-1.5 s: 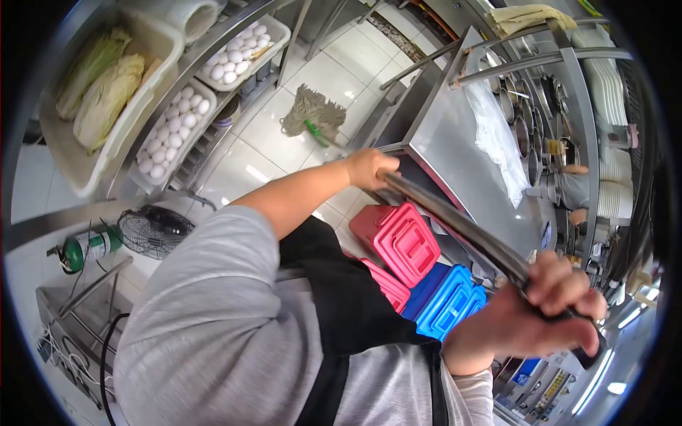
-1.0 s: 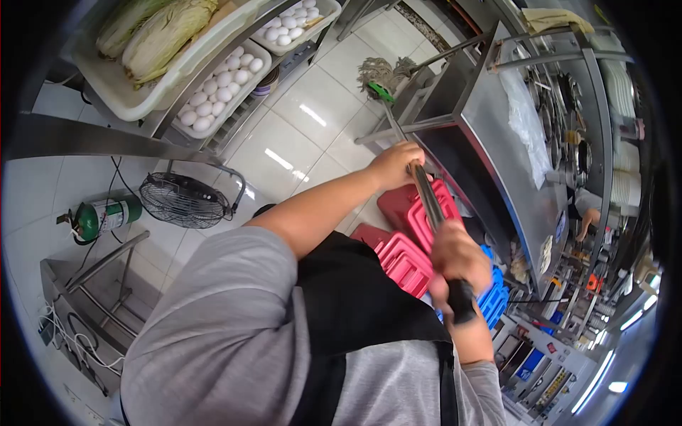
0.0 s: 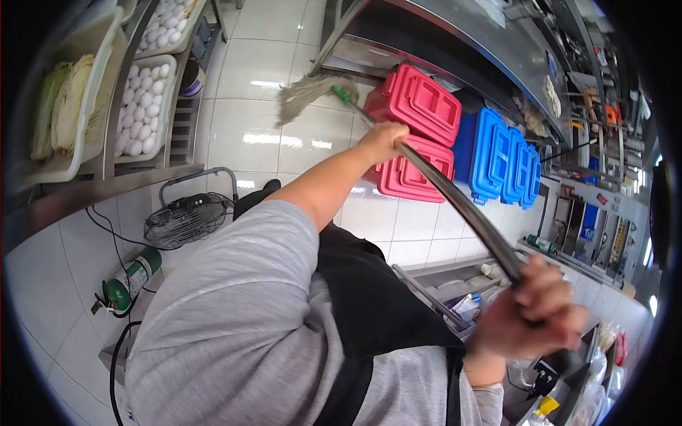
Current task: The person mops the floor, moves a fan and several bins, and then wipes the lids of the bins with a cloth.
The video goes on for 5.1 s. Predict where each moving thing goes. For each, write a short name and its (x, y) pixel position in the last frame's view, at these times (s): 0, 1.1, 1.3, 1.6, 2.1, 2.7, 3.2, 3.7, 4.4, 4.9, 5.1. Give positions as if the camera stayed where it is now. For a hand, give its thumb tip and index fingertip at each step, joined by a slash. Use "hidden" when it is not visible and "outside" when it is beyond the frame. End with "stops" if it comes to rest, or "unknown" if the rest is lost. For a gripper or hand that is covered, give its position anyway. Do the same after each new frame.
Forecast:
string mop with metal handle and green clamp: (410, 154) (465, 292) (481, 294) (526, 298) (537, 266) (566, 263) (567, 263) (571, 242) (580, 245) (579, 233) (574, 229)
left hand: (404, 150)/(398, 143) (434, 298)/(435, 291) (449, 291)/(452, 288) (462, 282)/(480, 268) (449, 228)/(452, 211) (543, 266)/(550, 264) (553, 265)/(554, 260) (562, 244)/(562, 241) (572, 248)/(572, 244) (573, 234)/(573, 232) (569, 228)/(569, 227)
right hand: (570, 351)/(550, 318) (560, 388)/(549, 391) (541, 375)/(531, 378) (532, 336)/(525, 339) (540, 273)/(537, 275) (562, 281)/(562, 284) (580, 275)/(579, 277) (578, 249)/(579, 250) (591, 253)/(589, 255) (586, 237)/(586, 238) (579, 231)/(580, 232)

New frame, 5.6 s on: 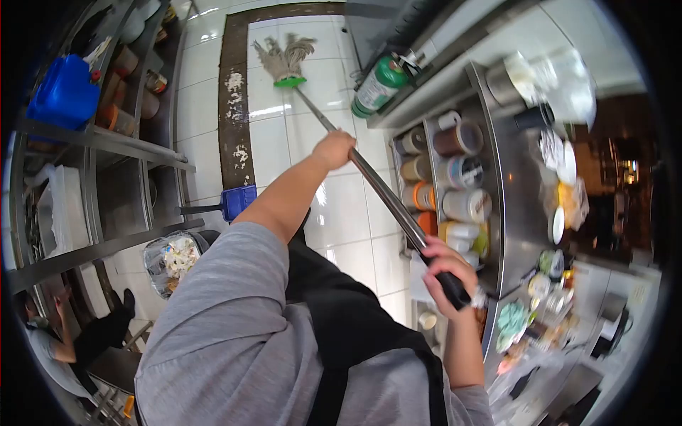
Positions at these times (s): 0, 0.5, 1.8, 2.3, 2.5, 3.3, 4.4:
string mop with metal handle and green clamp: (361, 165) (404, 327) (282, 69) (350, 74) (372, 52) outside outside
left hand: (349, 155)/(351, 147) (400, 378)/(401, 369) (329, 97)/(333, 95) (336, 100)/(354, 81) (279, 145)/(288, 123) (228, 116)/(225, 112) outside
right hand: (424, 276)/(430, 273) outside (304, 144)/(322, 132) (598, 32)/(569, 18) outside/(468, 5) unknown

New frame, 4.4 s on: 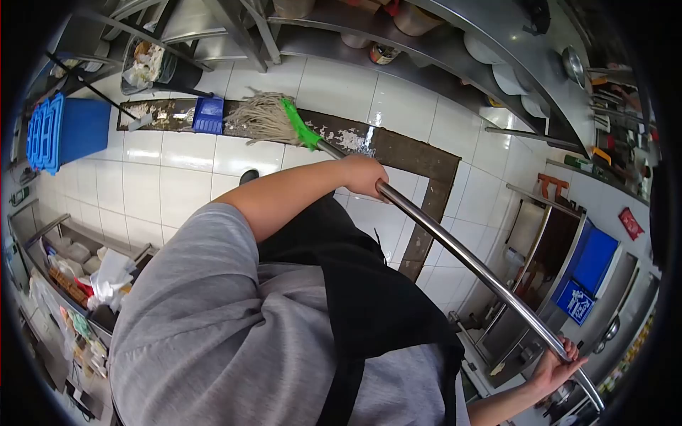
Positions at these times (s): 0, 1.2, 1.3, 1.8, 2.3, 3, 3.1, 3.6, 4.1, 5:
string mop with metal handle and green clamp: (396, 198) (426, 186) (426, 192) (451, 182) (419, 171) (452, 134) (458, 125) (450, 77) (439, 72) (437, 73)
left hand: (381, 201)/(368, 190) (426, 192)/(416, 185) (422, 206)/(414, 196) (452, 177)/(438, 178) (365, 157)/(369, 137) unknown
right hand: (588, 353)/(573, 358) (572, 270)/(550, 267) (548, 297)/(537, 278) (577, 223)/(557, 234) (442, 224)/(458, 228) (479, 177)/(484, 182) (483, 162)/(488, 170) (468, 105)/(476, 106) (463, 99)/(470, 101) (459, 92)/(465, 94)

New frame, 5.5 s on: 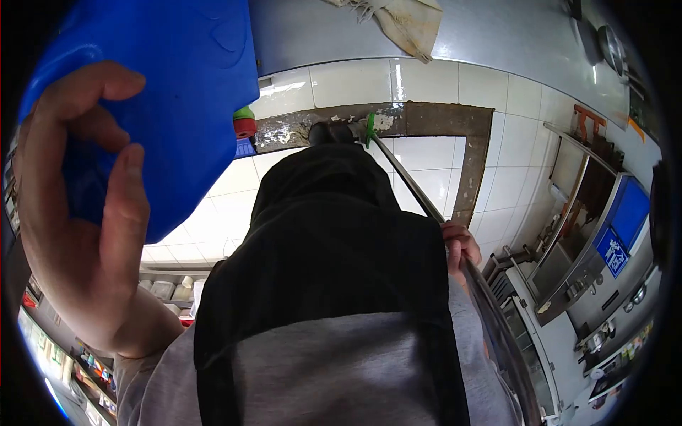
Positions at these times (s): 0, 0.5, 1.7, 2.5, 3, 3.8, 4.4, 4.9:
string mop with metal handle and green clamp: (424, 203) (415, 212) (463, 212) (479, 255) (450, 272) (459, 244) (458, 230) (458, 234)
left hand: (111, 164)/(115, 95) (143, 224)/(112, 118) (178, 273)/(174, 284) (478, 231)/(474, 231) (423, 212)/(426, 198) (93, 221)/(69, 215) (92, 220)/(97, 160) (102, 233)/(89, 172)
right hand: (454, 238)/(451, 245) (451, 251)/(445, 252) (552, 273)/(537, 273) (556, 342)/(545, 334) (500, 311)/(496, 307) (506, 287)/(496, 290) (503, 278)/(492, 284) (499, 282)/(490, 285)

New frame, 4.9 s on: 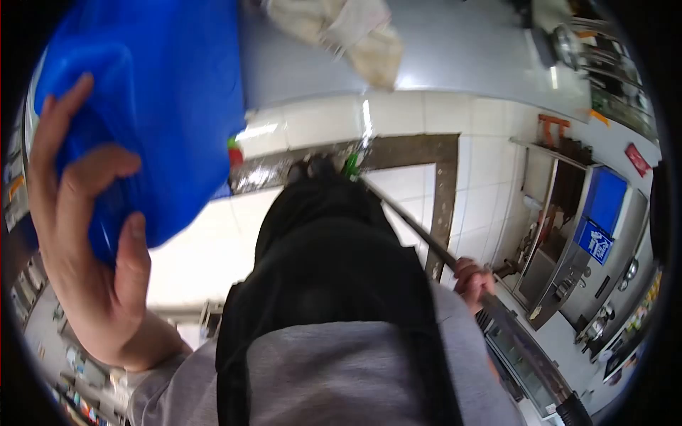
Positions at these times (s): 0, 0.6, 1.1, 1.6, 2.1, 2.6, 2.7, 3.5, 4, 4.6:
string mop with metal handle and green clamp: (432, 243) (508, 268) (490, 261) (468, 272) (401, 240) (347, 244) (336, 262) (222, 369) (190, 405) outside
left hand: (121, 210)/(118, 156) (99, 221)/(65, 159) (117, 212)/(67, 130) (105, 215)/(65, 138) (119, 209)/(87, 117) (104, 267)/(71, 207) (80, 312)/(37, 281) (230, 379)/(224, 381) (257, 400)/(255, 406) (249, 401)/(249, 408)
right hand: (478, 278)/(470, 285) (489, 262)/(483, 271) (489, 262)/(481, 272) (458, 273)/(453, 283) (451, 271)/(444, 276) (399, 258)/(407, 258) (384, 266)/(390, 267) (227, 334)/(235, 336) (158, 387)/(167, 387) outside

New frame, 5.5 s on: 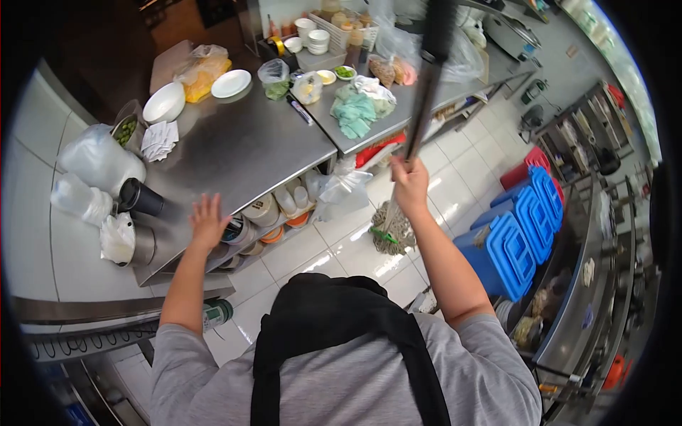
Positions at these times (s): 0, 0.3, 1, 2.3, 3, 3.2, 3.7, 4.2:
string mop with metal handle and green clamp: (403, 179) (317, 156) (343, 129) (415, 117) hidden hidden hidden hidden
pale green cloth: hidden hidden hidden outside (553, 160) (571, 184) (548, 170) (541, 155)
left hand: (234, 221)/(221, 194) (354, 190)/(343, 160) (346, 148)/(338, 139) (456, 6)/(435, 3) (542, 123)/(540, 126) (546, 155)/(540, 160) (534, 127)/(530, 131) (539, 112)/(535, 115)
right hand: (390, 158)/(394, 162) (302, 77)/(313, 91) (406, 329)/(411, 326) (487, 283)/(485, 285) (562, 173)/(561, 169) (581, 191)/(573, 181) (552, 170)/(547, 167) (544, 155)/(541, 154)

